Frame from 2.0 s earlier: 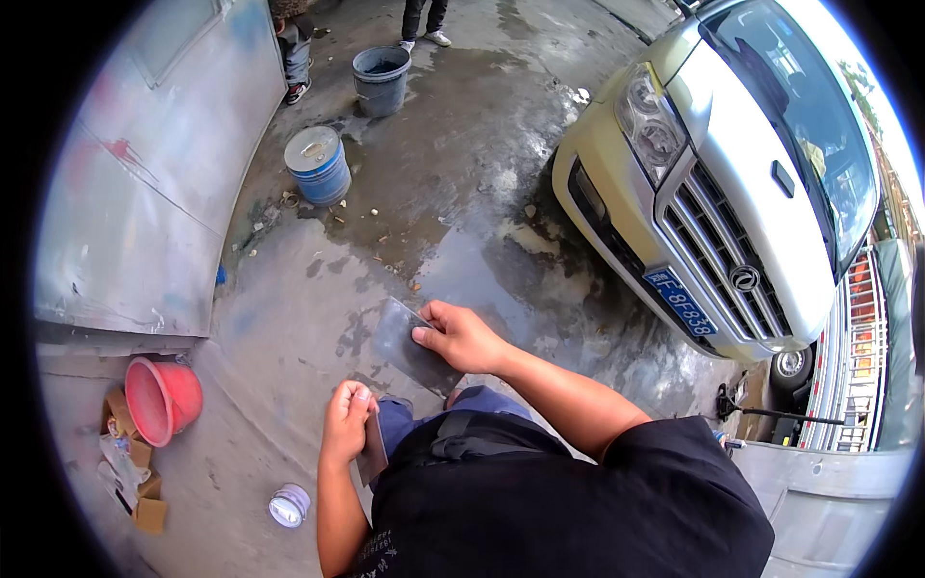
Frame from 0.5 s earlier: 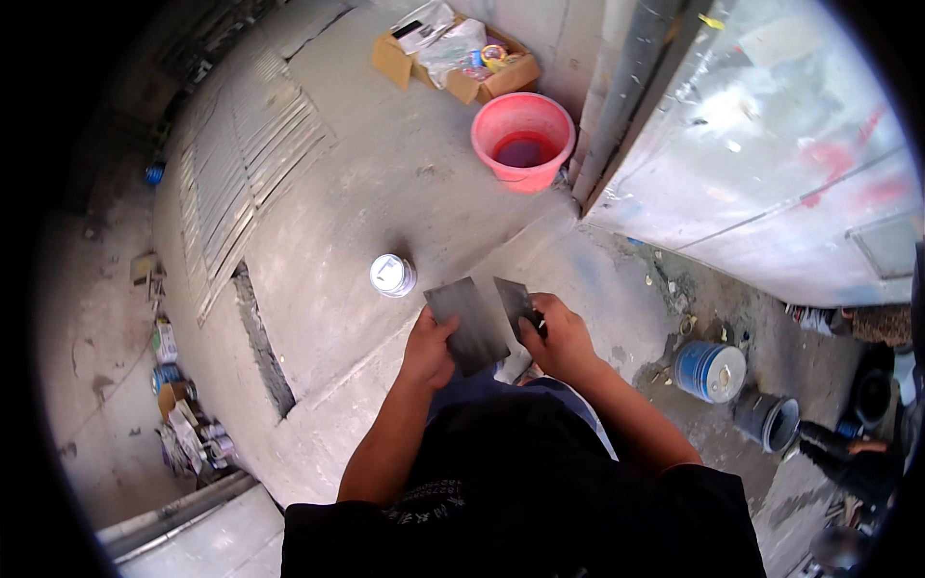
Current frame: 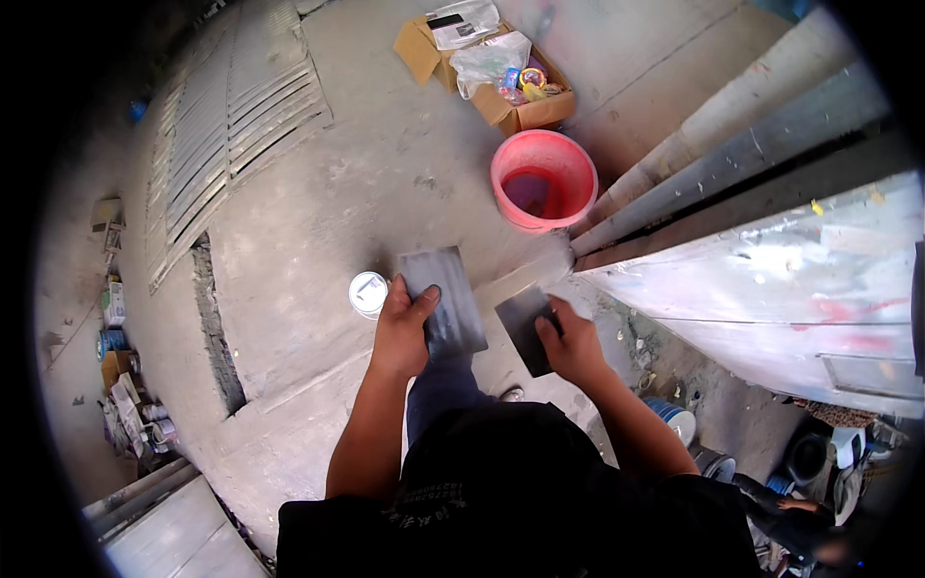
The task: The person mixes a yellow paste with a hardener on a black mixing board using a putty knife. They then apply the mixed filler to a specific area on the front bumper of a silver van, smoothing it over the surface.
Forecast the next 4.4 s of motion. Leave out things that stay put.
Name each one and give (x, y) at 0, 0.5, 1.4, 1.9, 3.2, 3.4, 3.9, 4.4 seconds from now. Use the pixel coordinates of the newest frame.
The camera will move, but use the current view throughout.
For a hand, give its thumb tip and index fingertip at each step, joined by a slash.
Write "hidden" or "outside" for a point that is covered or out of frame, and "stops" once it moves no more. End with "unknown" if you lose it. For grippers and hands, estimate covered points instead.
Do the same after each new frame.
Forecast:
wide black mixing board: (444, 301) (357, 200) (349, 101) (292, 108) (325, 167) (385, 203) hidden hidden
dark flat putty knife: (529, 329) (477, 206) (389, 67) (309, 69) (293, 199) (359, 235) (406, 173) (445, 129)
left hand: (433, 291)/(433, 268) (349, 192)/(350, 173) (343, 74)/(339, 73) (282, 87)/(287, 93) (301, 208)/(300, 207) (377, 241)/(372, 235) (444, 156)/(449, 154) (467, 132)/(461, 124)
right hand: (543, 322)/(546, 299) (470, 189)/(474, 190) (385, 63)/(393, 57) (301, 68)/(306, 64) (284, 163)/(294, 156) (319, 164)/(319, 162) (366, 154)/(365, 156) (360, 106)/(366, 108)

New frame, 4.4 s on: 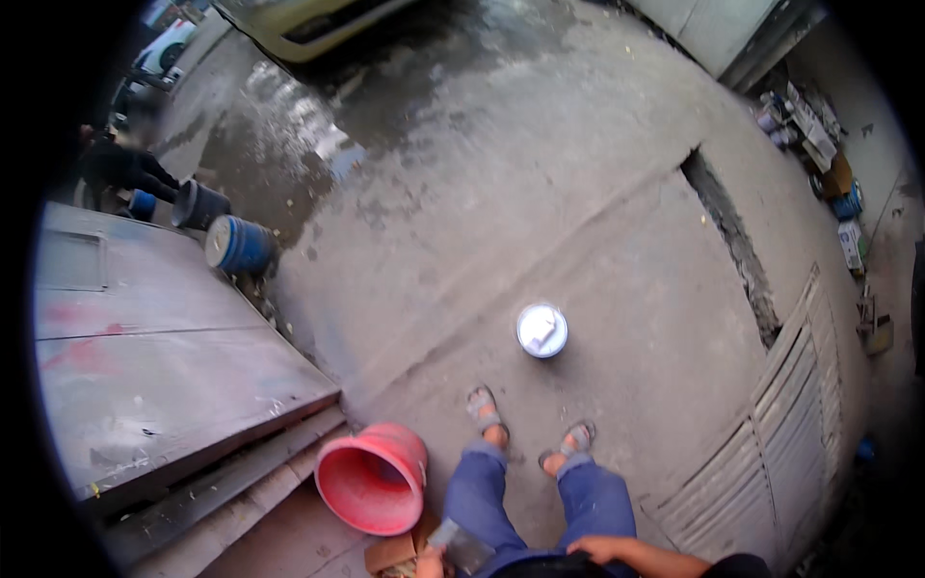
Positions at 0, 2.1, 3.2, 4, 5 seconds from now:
wide black mixing board: hidden (489, 394) (503, 405) (473, 419) (470, 402)
dark flat putty knife: (462, 546) (489, 350) (518, 372) (485, 382) (509, 365)
round white can lid: (542, 329) (543, 335) (587, 388) stops
left hand: (435, 544)/(443, 553) (480, 358)/(472, 372) (508, 373)/(504, 378) (474, 385)/(473, 391) (472, 366)/(473, 366)
right hand: (575, 563)/(568, 559) (566, 326)/(569, 319) (551, 338)/(552, 334) (515, 348)/(522, 356) (524, 370)/(513, 358)

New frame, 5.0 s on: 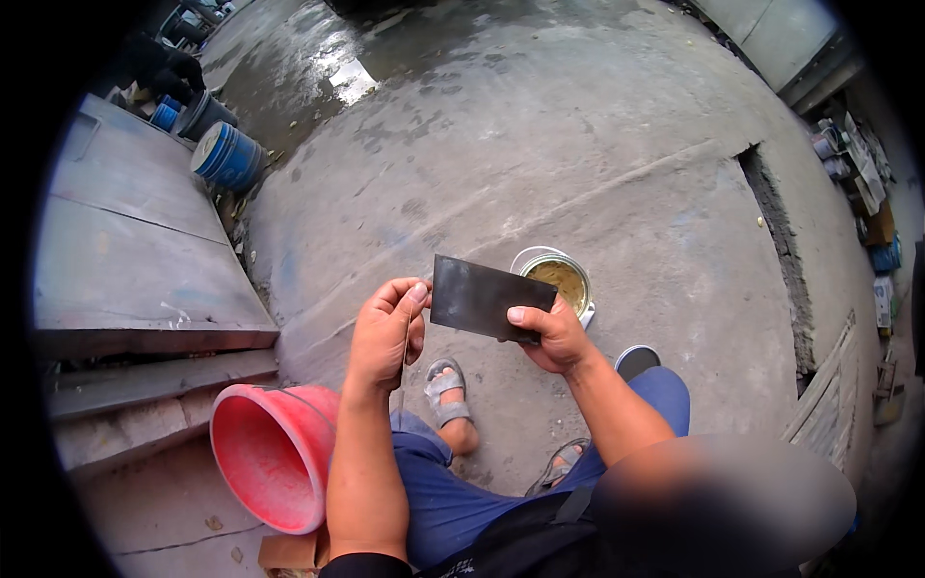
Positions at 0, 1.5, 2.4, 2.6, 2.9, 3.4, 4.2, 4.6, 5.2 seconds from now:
wide black mixing board: (403, 354) (421, 349) (418, 349) (427, 360) (440, 376) (431, 369) (432, 378) (435, 368) (499, 339)
dark flat putty knife: (488, 301) (495, 304) (501, 303) (497, 309) (600, 222) hidden hidden (565, 287) (607, 311)
left hand: (419, 287)/(423, 291) (432, 288)/(434, 291) (424, 278)/(430, 283) (439, 286)/(442, 295) (452, 299)/(448, 321) (415, 306)/(428, 303) (418, 313)/(425, 302) (437, 294)/(435, 297) (496, 306)/(506, 296)
right hand: (514, 313)/(497, 290) (519, 315)/(504, 292) (527, 316)/(511, 289) (525, 318)/(509, 292) (615, 247)/(609, 229) (557, 296)/(554, 290) (549, 302)/(551, 303) (593, 296)/(577, 288) (640, 338)/(628, 319)

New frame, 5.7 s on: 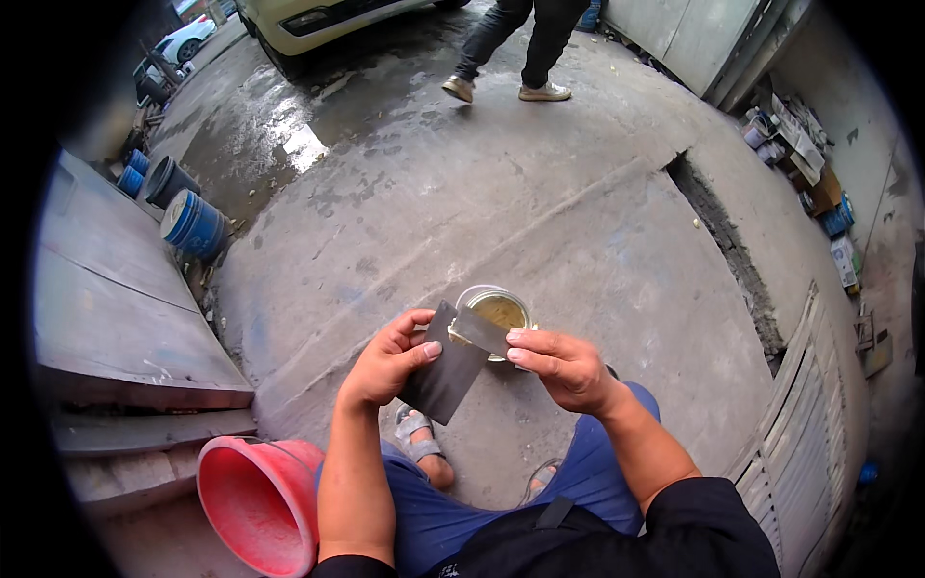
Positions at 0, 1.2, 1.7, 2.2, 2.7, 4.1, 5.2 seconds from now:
wide black mixing board: (444, 367) (390, 315) (372, 338) (379, 339) (387, 341) (462, 352) (528, 316)
dark flat putty knife: (487, 334) (499, 325) hidden hidden hidden (503, 312) hidden
left hand: (437, 346)/(442, 318) (375, 307)/(373, 290) (358, 333)/(356, 318) (367, 332)/(365, 316) (373, 333)/(373, 319) (450, 340)/(455, 321) (473, 342)/(487, 317)
right hand: (535, 363)/(516, 353) (520, 345)/(505, 331) (491, 342)/(493, 344) (492, 331)/(495, 335) (500, 335)/(501, 337) (547, 334)/(523, 329) (549, 322)/(547, 288)

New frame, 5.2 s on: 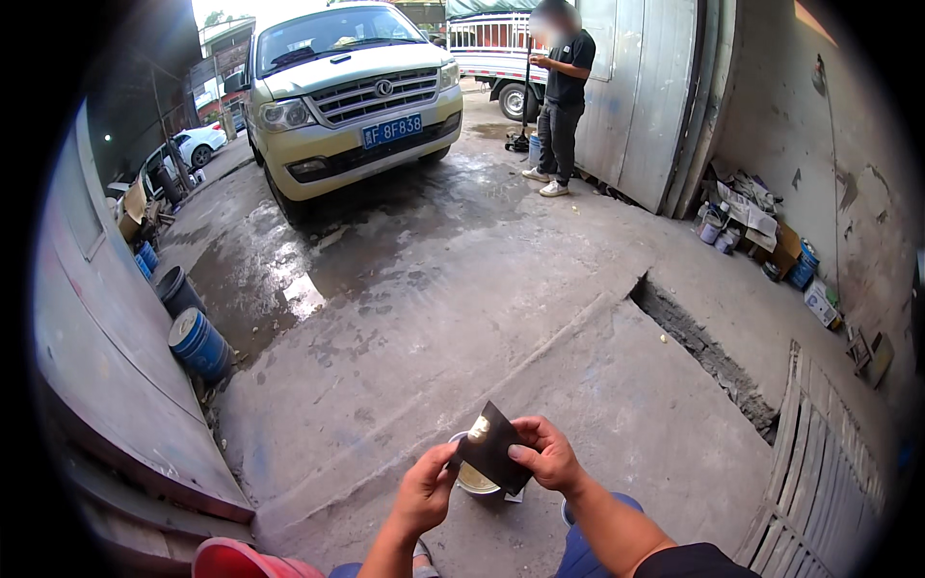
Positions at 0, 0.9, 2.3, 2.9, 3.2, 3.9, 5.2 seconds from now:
wide black mixing board: (496, 448) (449, 451) (427, 445) (433, 440) (482, 444) (444, 466) (424, 469)
dark flat putty knife: hidden (511, 428) (481, 489) (480, 458) (478, 450) (473, 429) (430, 430)
round white can lid: (567, 493) (567, 493) (567, 493) (567, 493) (567, 493) (567, 493) (580, 512)
left hand: (454, 471)/(464, 451) (434, 448)/(436, 424) (420, 444)/(415, 430) (430, 455)/(421, 424) (445, 470)/(454, 441) (430, 462)/(434, 436) (413, 466)/(408, 443)
right hand: (512, 451)/(509, 426) (531, 447)/(510, 423) (480, 467)/(474, 462) (486, 449)/(490, 442) (486, 435)/(487, 424) (508, 444)/(484, 439) (604, 519)/(607, 522)

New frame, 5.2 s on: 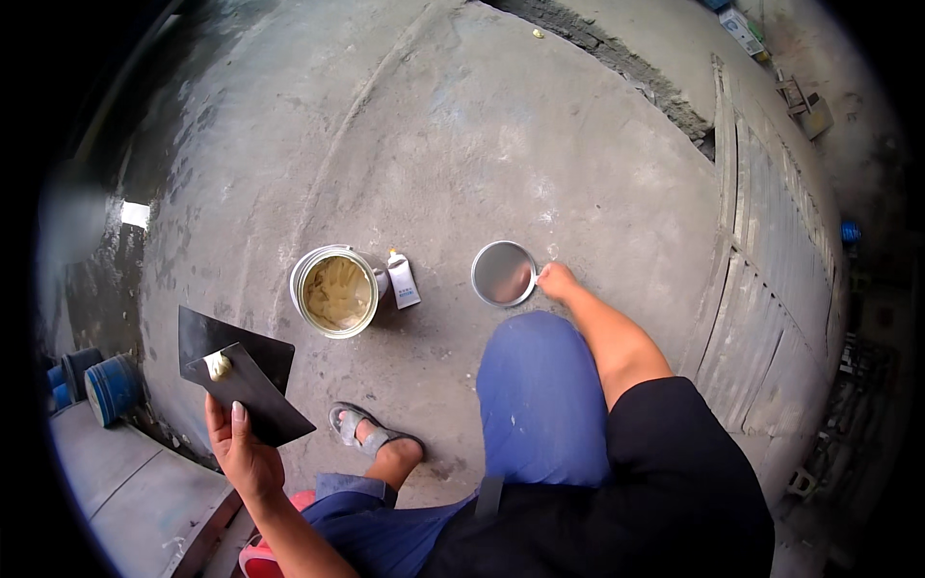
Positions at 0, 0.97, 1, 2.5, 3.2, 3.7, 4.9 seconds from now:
wide black mixing board: (253, 393) (214, 426) (213, 427) (225, 431) (251, 367) (279, 339) (296, 336)
dark flat putty knife: (224, 337) (162, 389) (161, 392) (179, 393) (203, 319) (235, 283) (257, 282)
round white can lid: (503, 275) (328, 274) (327, 285) (323, 298) stops
white hardener tube with yellow tip: (403, 280) hidden hidden (399, 279) (358, 269) (335, 344) (320, 363)
left hand: (236, 408)/(217, 375) (204, 444)/(185, 420) (205, 447)/(185, 423) (216, 443)/(199, 421) (236, 375)/(220, 348) (267, 347)/(254, 318) (287, 352)/(276, 324)
right hand: (536, 277)/(541, 279) (367, 314)/(361, 311) (366, 322)/(361, 319) (405, 286)/(414, 258) (370, 255)/(365, 235) (343, 315)/(337, 290) (331, 310)/(311, 304)

